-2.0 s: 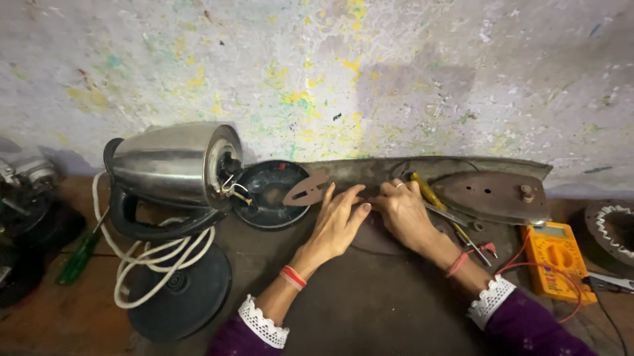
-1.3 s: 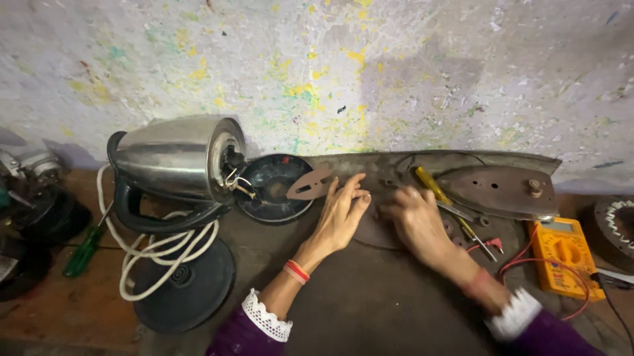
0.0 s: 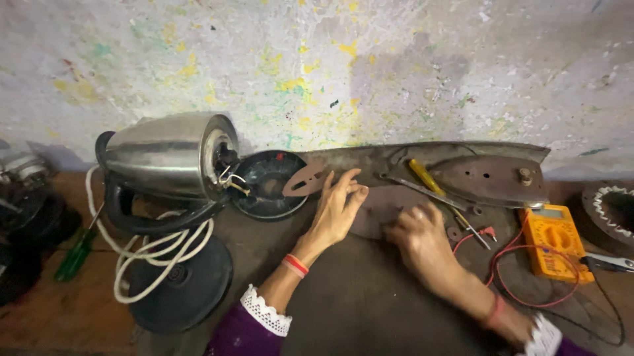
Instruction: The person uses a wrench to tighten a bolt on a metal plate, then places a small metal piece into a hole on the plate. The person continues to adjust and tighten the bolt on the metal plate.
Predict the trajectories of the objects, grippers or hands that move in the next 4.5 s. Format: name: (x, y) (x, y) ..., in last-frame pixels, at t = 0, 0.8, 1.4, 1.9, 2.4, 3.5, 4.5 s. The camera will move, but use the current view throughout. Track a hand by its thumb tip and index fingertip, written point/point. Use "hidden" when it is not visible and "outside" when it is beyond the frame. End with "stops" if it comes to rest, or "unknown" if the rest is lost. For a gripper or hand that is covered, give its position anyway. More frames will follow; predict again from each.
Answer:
small dark piece of sandpaper: (387, 231) (353, 203) (345, 211) (339, 217) hidden hidden hidden
left hand: (365, 190)/(358, 170) (340, 172)/(335, 149) (337, 170)/(329, 146) (330, 175)/(323, 144) (328, 174)/(321, 145) (345, 182)/(334, 150) (356, 189)/(342, 154)
right hand: (400, 242)/(386, 232) (362, 211)/(352, 203) (357, 218)/(350, 213) (352, 229)/(342, 220) (360, 208)/(357, 201) (359, 225)/(358, 218) (376, 197)/(377, 193)

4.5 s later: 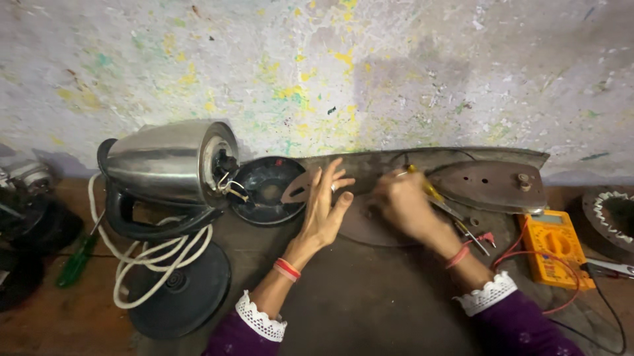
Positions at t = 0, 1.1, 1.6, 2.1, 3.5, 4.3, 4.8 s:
flat rusty iron soleplate with studs: (384, 220) (389, 221) (389, 220) (392, 221) (394, 221) (377, 210) (374, 209)
small dark piece of sandpaper: hidden (407, 191) (407, 192) (404, 191) (406, 189) (405, 228) (403, 225)
left hand: (350, 195)/(337, 160) (363, 202)/(348, 163) (365, 207)/(349, 166) (368, 208)/(352, 167) (390, 256)/(370, 186) (372, 244)/(353, 174) (373, 242)/(353, 173)
right hand: (373, 202)/(373, 199) (402, 202)/(395, 180) (401, 204)/(403, 186) (402, 198)/(404, 189) (407, 195)/(408, 191) (415, 233)/(412, 229) (411, 229)/(407, 223)

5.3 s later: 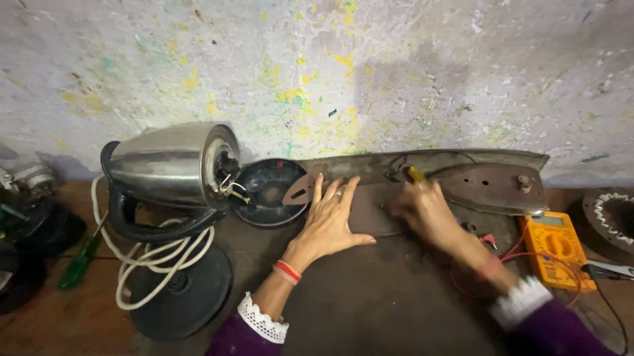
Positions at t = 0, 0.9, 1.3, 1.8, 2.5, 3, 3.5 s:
right hand: (400, 214)/(395, 210) (397, 195)/(397, 192) (418, 224)/(413, 219) (394, 233)/(392, 226) (390, 235)/(380, 228) (386, 241)/(373, 233) (397, 233)/(386, 225)

